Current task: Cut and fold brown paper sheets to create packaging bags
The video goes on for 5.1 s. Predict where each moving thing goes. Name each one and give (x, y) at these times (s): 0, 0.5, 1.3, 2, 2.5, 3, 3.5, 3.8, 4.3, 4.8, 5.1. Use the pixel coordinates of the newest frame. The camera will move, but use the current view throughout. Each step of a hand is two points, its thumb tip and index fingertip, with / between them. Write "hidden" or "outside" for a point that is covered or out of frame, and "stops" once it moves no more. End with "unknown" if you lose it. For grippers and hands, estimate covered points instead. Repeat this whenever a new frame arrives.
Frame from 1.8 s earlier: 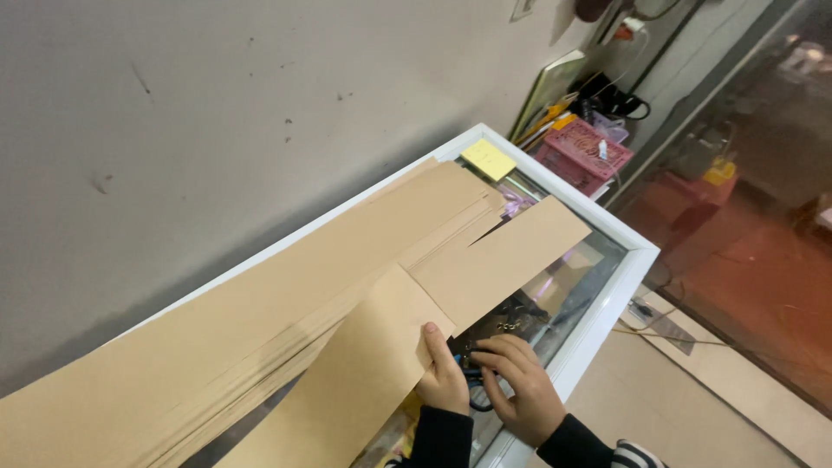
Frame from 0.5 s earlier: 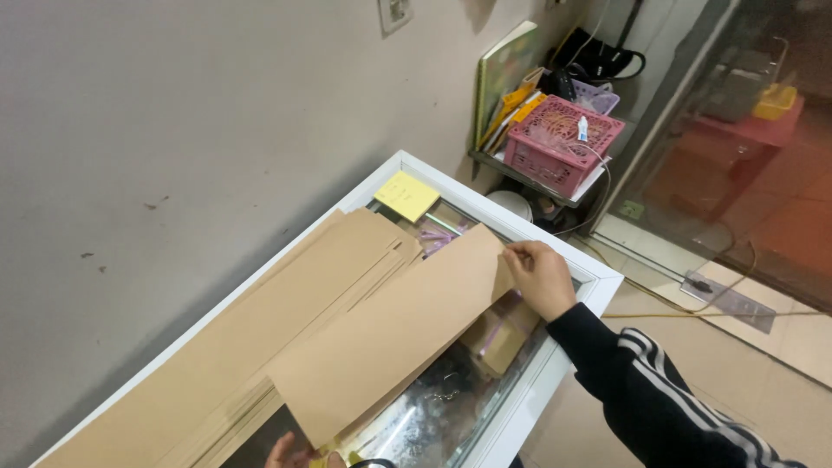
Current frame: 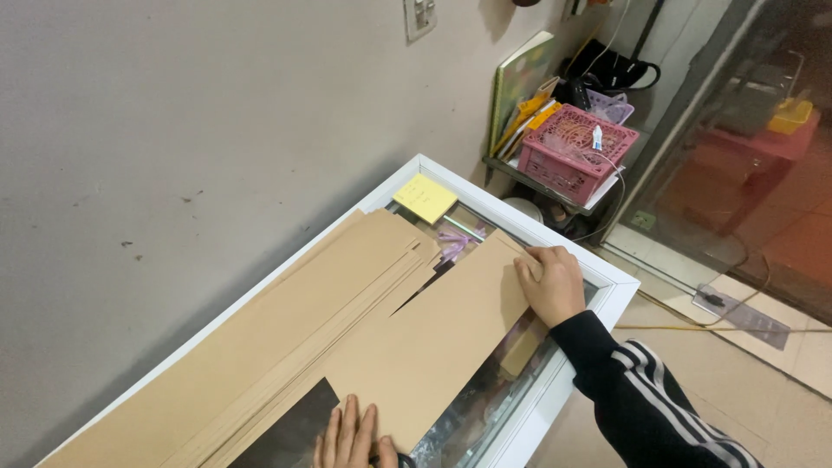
blue and black scissors: (400, 460) (400, 460) (400, 460) (400, 460) (400, 460) (400, 460) outside outside outside outside outside
brown paper strip: (435, 338) (436, 298) (420, 336) (306, 354) outside (224, 437) (271, 406) (244, 401) outside (297, 456) (296, 464)
brown paper strip: (435, 341) (437, 298) (422, 334) (306, 354) outside (223, 438) (275, 402) (279, 403) (224, 444) stops
left hand: (385, 436)/(374, 407) (354, 430)/(284, 403) (283, 450)/(285, 427) outside outside outside outside outside outside outside outside
right hand: (521, 261)/(529, 253) (555, 251)/(553, 248) (523, 281)/(521, 262) unknown

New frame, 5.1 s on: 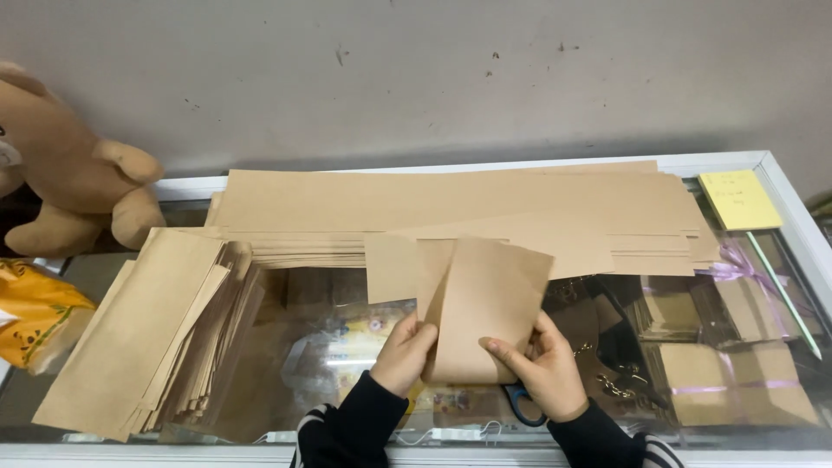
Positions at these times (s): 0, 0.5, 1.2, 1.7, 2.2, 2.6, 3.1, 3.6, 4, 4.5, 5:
brown paper strip: (484, 312) (482, 323) (509, 385) (515, 357) (495, 342) (479, 332) (467, 343) (451, 343) (493, 406) (504, 414) (466, 391)
left hand: (438, 327)/(453, 315) (459, 332)/(469, 327) (484, 391)/(499, 384) (460, 393)/(445, 390) (433, 346)/(432, 349) (402, 313)/(408, 314) (397, 301)/(397, 301) (394, 302)/(400, 299) (501, 338)/(487, 339) (490, 351)/(485, 351) (443, 349)/(438, 351)
right hand: (490, 343)/(502, 311) (498, 340)/(539, 281) (530, 313)/(526, 318) (568, 288)/(574, 303) (573, 286)/(579, 308) (562, 294)/(577, 330) (541, 320)/(558, 355) (569, 312)/(566, 330) (504, 340)/(494, 328) (514, 348)/(515, 345) (561, 328)/(560, 330)

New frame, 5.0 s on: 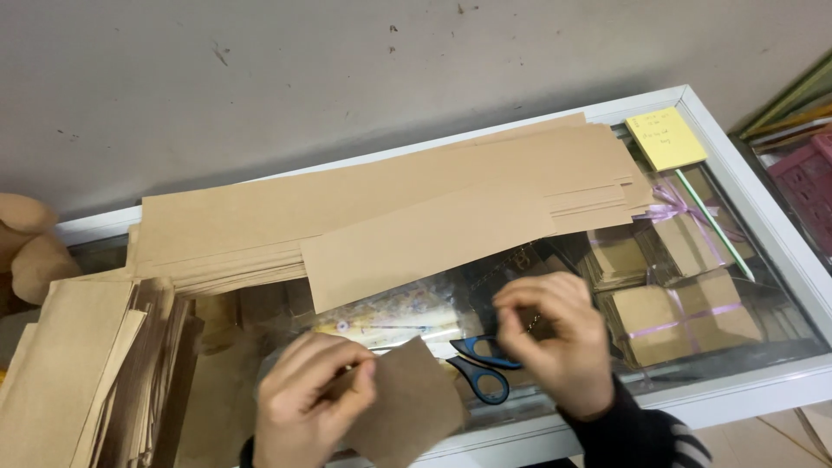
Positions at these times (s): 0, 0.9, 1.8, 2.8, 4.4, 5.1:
blue and black scissors: (471, 364) hidden hidden hidden (482, 368) (412, 387)
brown paper strip: (406, 403) (489, 346) (413, 332) (420, 356) (412, 256) (354, 244)
left hand: (376, 363)/(373, 366) (335, 358)/(338, 348) (343, 325)/(326, 309) (438, 431)/(448, 377) (395, 271)/(384, 275) (335, 277)/(348, 264)
right hand: (498, 314)/(496, 317) (533, 323)/(535, 329) (488, 377)/(476, 383) (527, 321)/(520, 360) (482, 392)/(484, 366) (413, 432)/(413, 380)

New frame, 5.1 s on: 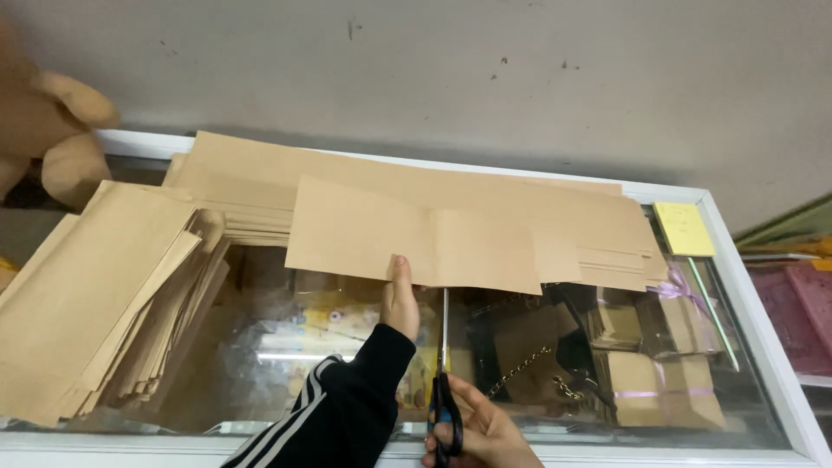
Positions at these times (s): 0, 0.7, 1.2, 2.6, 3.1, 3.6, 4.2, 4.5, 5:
blue and black scissors: (443, 383) (449, 366) (446, 328) (446, 328) (447, 330) (448, 329) (450, 326) stops
left hand: (398, 262)/(398, 255) (399, 260)/(404, 296) (407, 262)/(418, 306) (410, 263)/(424, 298) (408, 263)/(416, 261) (407, 262)/(416, 293) (404, 261)/(420, 267) (405, 261)/(413, 293) (405, 261)/(412, 294)
right hand: (439, 425)/(438, 379) (460, 379)/(451, 362) (455, 342)/(440, 324) (448, 344)/(437, 330) (448, 351)/(443, 326) (449, 353)/(441, 326) (455, 350)/(448, 330) stops

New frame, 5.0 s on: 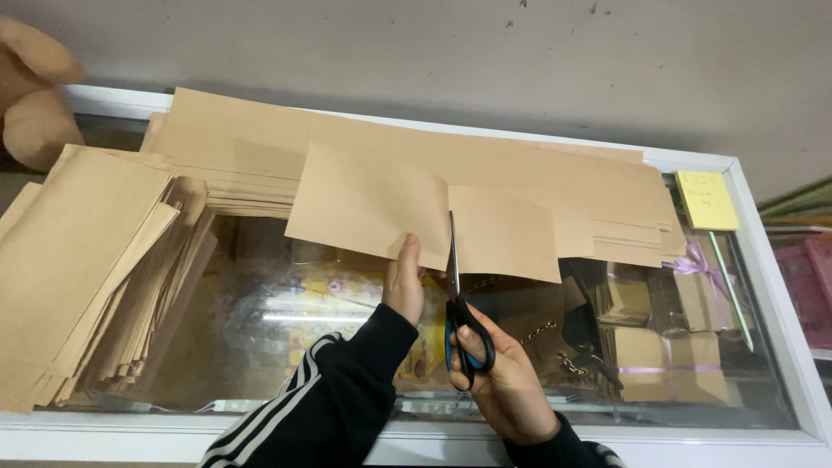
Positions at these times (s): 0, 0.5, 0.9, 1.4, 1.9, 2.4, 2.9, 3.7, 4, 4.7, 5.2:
blue and black scissors: (458, 306) (459, 299) (461, 294) (461, 289) (465, 284) (465, 280) (464, 319) (688, 321) (704, 327) (699, 327) (675, 329)
brown paper strip: (419, 214) (423, 216) (425, 216) (428, 218) (431, 220) (432, 221) (374, 206) (578, 259) (584, 265) (632, 257) (524, 209)
small brown paper piece: hidden hidden hidden hidden hidden hidden (530, 268) (530, 268) (525, 269) (531, 257) (439, 210)
left hand: (408, 238)/(416, 273) (409, 240)/(422, 241) (413, 240)/(425, 238) (416, 240)/(438, 249) (418, 241)/(425, 242) (419, 242)/(426, 244) (407, 232)/(404, 277) (513, 224)/(514, 219) (530, 263)/(527, 215) (540, 232)/(534, 234) (405, 218)/(398, 193)
right hand: (462, 334)/(456, 305) (464, 329)/(457, 300) (465, 321)/(457, 292) (465, 315)/(459, 291) (468, 306)/(458, 293) (470, 300)/(463, 303) (474, 352)/(464, 316) (656, 338)/(686, 323) (668, 344)/(694, 329) (664, 342)/(694, 332) (646, 344)/(682, 332)

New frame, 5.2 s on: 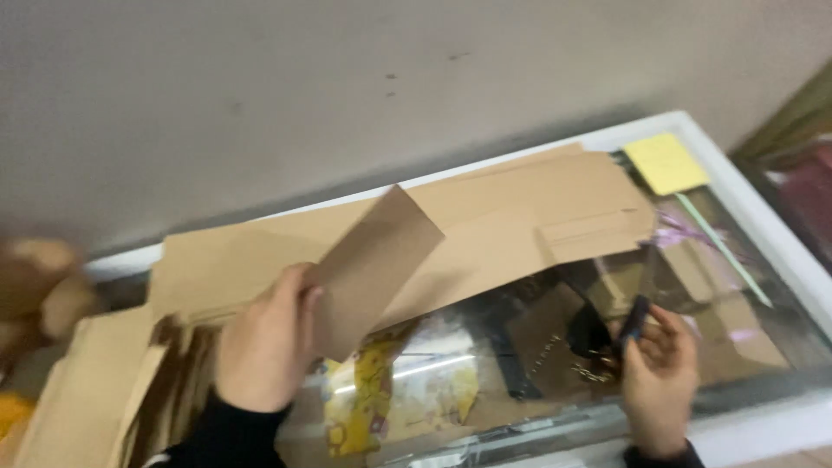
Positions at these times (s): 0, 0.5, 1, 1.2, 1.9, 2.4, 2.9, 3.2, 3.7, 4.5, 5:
blue and black scissors: (638, 309) (634, 289) (652, 291) (653, 310) stops
brown paper strip: (370, 270) (24, 457) (109, 390) stops
brown paper strip: (435, 273) (435, 273) (435, 273) (432, 274) (443, 314) (444, 343) (447, 352) (437, 379) (436, 379) (461, 429) (467, 437)
small brown paper piece: (370, 270) (86, 429) hidden hidden hidden hidden hidden hidden hidden hidden hidden
left hand: (319, 296)/(311, 275) outside (321, 327)/(304, 306) (332, 304)/(301, 277) (347, 367)/(333, 316) (385, 412)/(394, 409) (350, 345)/(408, 364) (404, 364)/(417, 344) (407, 374)/(412, 391) (441, 411)/(447, 433) (452, 414)/(420, 453)
right hand: (622, 332)/(653, 308) (624, 300)/(624, 293) (652, 317)/(659, 298) (660, 340)/(666, 318) (475, 393)/(472, 354) (443, 418)/(425, 368) (456, 410)/(440, 401) (445, 417)/(433, 414) (451, 408)/(463, 380) (489, 367)/(476, 342) (485, 368)/(481, 366)

